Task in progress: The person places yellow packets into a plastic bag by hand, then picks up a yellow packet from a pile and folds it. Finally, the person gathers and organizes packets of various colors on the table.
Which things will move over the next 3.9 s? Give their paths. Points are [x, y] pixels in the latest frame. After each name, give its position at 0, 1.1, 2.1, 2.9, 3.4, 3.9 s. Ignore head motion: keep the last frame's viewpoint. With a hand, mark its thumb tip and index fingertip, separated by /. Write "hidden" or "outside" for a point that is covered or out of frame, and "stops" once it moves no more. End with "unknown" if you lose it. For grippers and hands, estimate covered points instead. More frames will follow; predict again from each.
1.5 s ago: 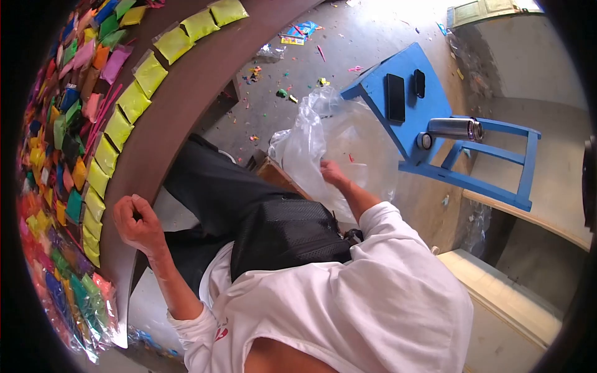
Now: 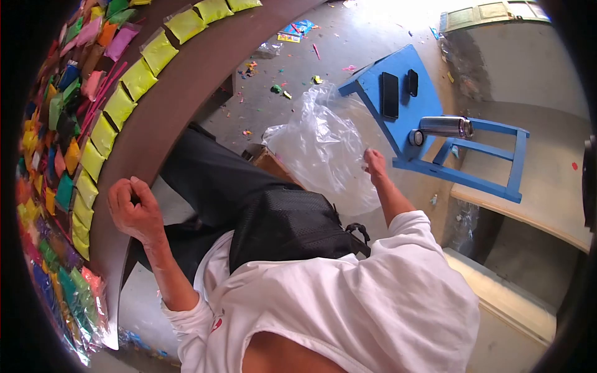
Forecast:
clear plastic bag: hidden [306, 92] [176, 194] [170, 200] [139, 205] [153, 221]
left hand: [132, 178]/[133, 189] [199, 188]/[220, 194] [155, 216]/[184, 203] [174, 248]/[182, 224] [131, 265]/[141, 229] [121, 254]/[134, 241]
right hand: [366, 148]/[363, 155] [339, 140]/[347, 136] [217, 239]/[190, 176] [218, 238]/[218, 223] [193, 257]/[190, 253] [197, 268]/[170, 242]

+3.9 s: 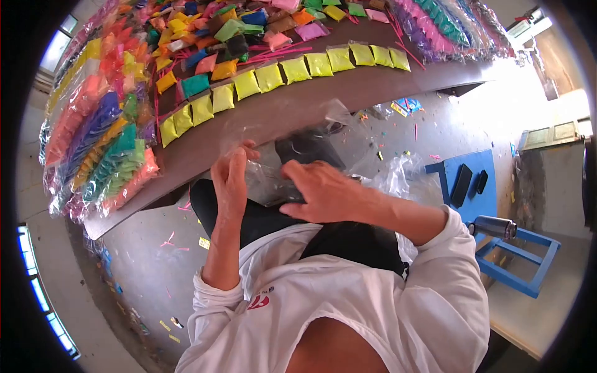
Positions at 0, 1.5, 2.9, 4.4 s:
clear plastic bag: [289, 149] [309, 159] [312, 163] [287, 128]
yellow packet: [399, 60] [399, 60] [399, 60] [381, 56]
left hand: [240, 149]/[254, 153] [275, 152]/[282, 153] [277, 164]/[280, 161] [222, 132]/[237, 143]
right hand: [291, 208]/[284, 175] [278, 219]/[262, 181] [329, 177]/[339, 172] [377, 51]/[388, 51]

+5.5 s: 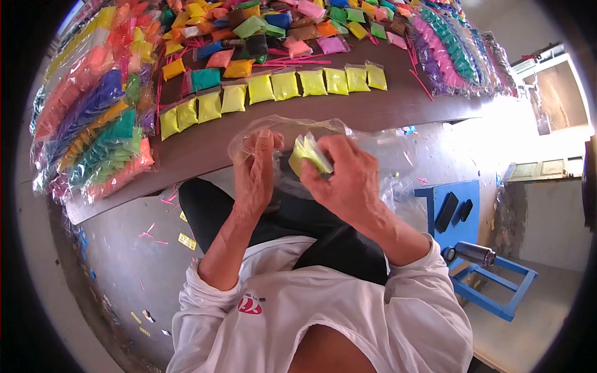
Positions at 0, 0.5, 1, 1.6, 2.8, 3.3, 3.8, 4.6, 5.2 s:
clear plastic bag: [312, 154] [315, 134] [293, 130] [281, 128] [280, 138] [288, 134] [292, 136] [290, 137] [283, 131]
yellow packet: [304, 159] [294, 139] [280, 124] [265, 138] [243, 149] [245, 149] [246, 142] stops
yellow packet: [314, 154] [303, 133] [287, 121] [271, 137] [248, 147] [251, 149] [250, 142] stops
yellow packet: [376, 76] [376, 76] [376, 76] [376, 76] [376, 76] [376, 76] [376, 76] [375, 79] [386, 96]
yellow packet: [356, 78] [356, 78] [356, 78] [356, 78] [356, 78] [356, 78] [356, 78] [356, 78] [383, 106]
left hand: [265, 133]/[280, 145] [249, 105]/[273, 120] [237, 113]/[262, 124] [222, 112]/[245, 117] [233, 126]/[235, 118] [240, 125]/[237, 121] stops
right hand: [310, 162]/[321, 149] [311, 136]/[322, 136] [290, 131]/[299, 117] [267, 151]/[264, 121] [250, 146]/[249, 125] [250, 138]/[242, 124] [393, 82]/[393, 73] [378, 76]/[375, 68] [389, 99]/[383, 86]

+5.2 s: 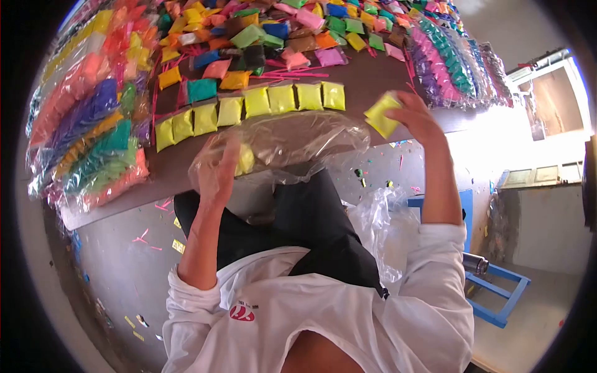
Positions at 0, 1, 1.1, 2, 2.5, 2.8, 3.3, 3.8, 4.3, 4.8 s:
yellow packet: [383, 113] [258, 151] [255, 152] [251, 154] [262, 151] stops
yellow packet: [380, 122] [266, 146] [262, 147] [257, 152] [268, 149] [269, 150] [269, 149] stops
yellow packet: [333, 95] [333, 95] [333, 95] [333, 95] [333, 95] [333, 95] [339, 89] [311, 95] [376, 207] [281, 143]
yellow packet: [309, 96] [309, 96] [309, 96] [309, 96] [309, 96] [309, 96] [309, 96] [307, 106] [383, 218] [288, 137]
right hand: [386, 115]/[381, 102] [261, 162]/[270, 127] [260, 164]/[265, 132] [263, 161]/[258, 141] [305, 215]/[292, 206] [367, 73]/[365, 65] [341, 96]/[341, 87] [309, 102]/[312, 84] [382, 226]/[367, 193] [282, 152]/[297, 118]

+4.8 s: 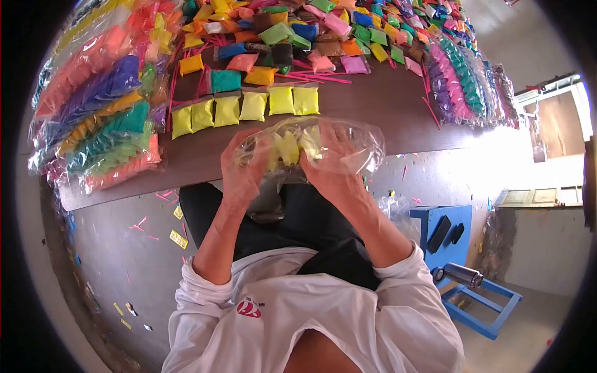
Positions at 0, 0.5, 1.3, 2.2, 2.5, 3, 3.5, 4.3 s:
yellow packet: [306, 101] [306, 101] [306, 101] [300, 89] [282, 100] [383, 73] [351, 157] [320, 139]
yellow packet: [281, 101] [281, 101] [281, 101] [281, 101] [281, 101] [381, 86] [348, 142] [327, 132]
right hand: [306, 153]/[325, 121] [306, 165]/[311, 132] [347, 75]/[343, 68] [306, 94]/[305, 84] [284, 106]/[285, 88] [394, 77]/[385, 56] [347, 162]/[361, 144] [330, 136]/[335, 119]

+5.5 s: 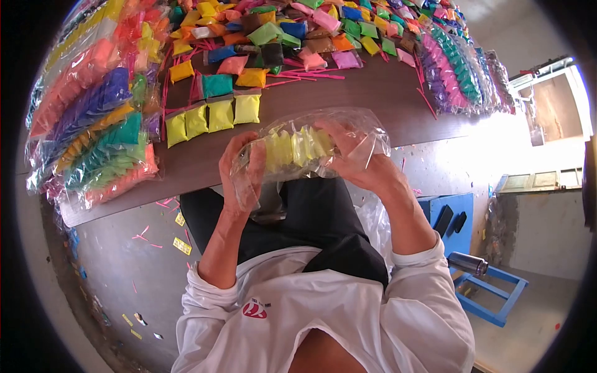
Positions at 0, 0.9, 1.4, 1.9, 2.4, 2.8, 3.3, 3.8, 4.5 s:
clear plastic bag: [311, 149] [307, 148] [297, 153] [295, 151] [299, 152] [311, 152] [316, 147] [310, 145] [311, 146]
yellow packet: [325, 141] [323, 140] [309, 140] [305, 140] [313, 141] [325, 140] [332, 141] [329, 135] [328, 134]
yellow packet: [246, 108] [246, 108] [244, 112] [215, 113] [221, 118] [250, 58] [355, 186] [338, 127] [337, 131]
yellow packet: [220, 115] [220, 115] [220, 115] [220, 115] [222, 125] [248, 74] [363, 191] [343, 119] [344, 126]
right hand: [330, 158]/[323, 124] [287, 82]/[280, 76] [247, 115]/[249, 94] [216, 122]/[213, 99] [225, 131]/[231, 104] [247, 74]/[252, 46] [355, 207]/[357, 174] [342, 142]/[356, 113] [348, 148]/[352, 120]

